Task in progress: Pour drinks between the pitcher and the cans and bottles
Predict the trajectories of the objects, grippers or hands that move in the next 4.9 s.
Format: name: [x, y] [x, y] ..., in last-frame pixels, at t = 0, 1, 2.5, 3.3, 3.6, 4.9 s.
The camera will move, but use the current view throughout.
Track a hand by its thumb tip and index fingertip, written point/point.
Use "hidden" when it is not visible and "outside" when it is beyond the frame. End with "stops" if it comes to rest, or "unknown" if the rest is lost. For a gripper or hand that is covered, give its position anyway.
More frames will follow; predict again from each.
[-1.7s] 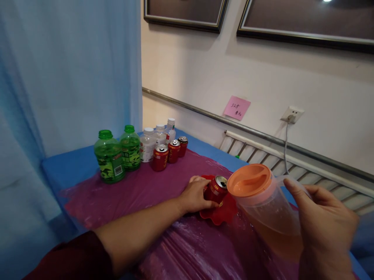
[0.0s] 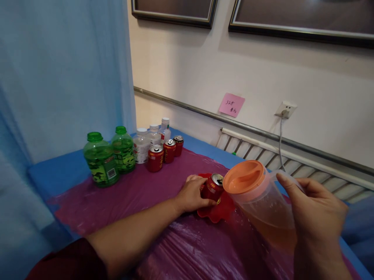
clear pitcher with orange lid: [261, 204] [260, 196] [267, 192] stops
red drink can: [213, 188] [213, 186] [213, 180] [221, 185] [261, 209] [331, 229]
left hand: [217, 206]/[212, 187] [216, 202]/[211, 182] [216, 193]/[211, 175] [217, 198]/[216, 177] [215, 183]/[214, 173] [209, 182]/[210, 176]
right hand: [279, 175]/[285, 185] [288, 171]/[290, 185] [323, 194]/[325, 191] [212, 188]/[226, 177] [250, 211]/[264, 199] [329, 225]/[353, 235]

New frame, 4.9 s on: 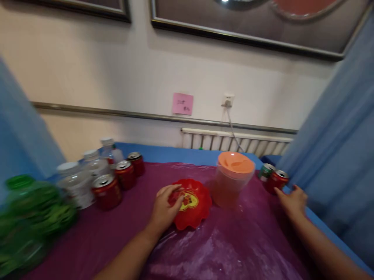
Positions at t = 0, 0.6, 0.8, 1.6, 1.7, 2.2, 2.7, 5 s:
red drink can: [107, 192] [107, 192] [102, 199] [177, 180] [190, 186] [190, 203] [188, 205] [184, 194]
left hand: [181, 196]/[181, 188] [182, 202]/[183, 190] [181, 202]/[181, 192] [182, 198]/[181, 190] [182, 199]/[180, 187] [192, 211]/[188, 187] [191, 211]/[186, 188] [192, 204]/[183, 187]
right hand: [276, 183]/[288, 183] [140, 228]/[134, 206] [88, 212]/[101, 187] [171, 191]/[180, 172] [188, 194]/[195, 176] [195, 211]/[196, 188] [195, 217]/[196, 191] unknown

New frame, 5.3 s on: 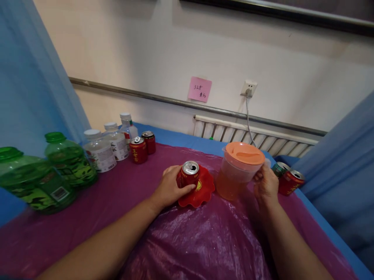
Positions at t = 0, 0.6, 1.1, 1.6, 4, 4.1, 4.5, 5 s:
clear pitcher with orange lid: [238, 171] [232, 175] [228, 179] [226, 179] [226, 182] stops
left hand: [194, 185]/[189, 168] [192, 187]/[189, 169] [192, 191]/[190, 174] [193, 194]/[190, 175] [193, 194]/[189, 177] stops
right hand: [265, 162]/[263, 174] [254, 156]/[260, 171] [248, 156]/[260, 171] [244, 157]/[257, 169] [246, 160]/[259, 174] unknown

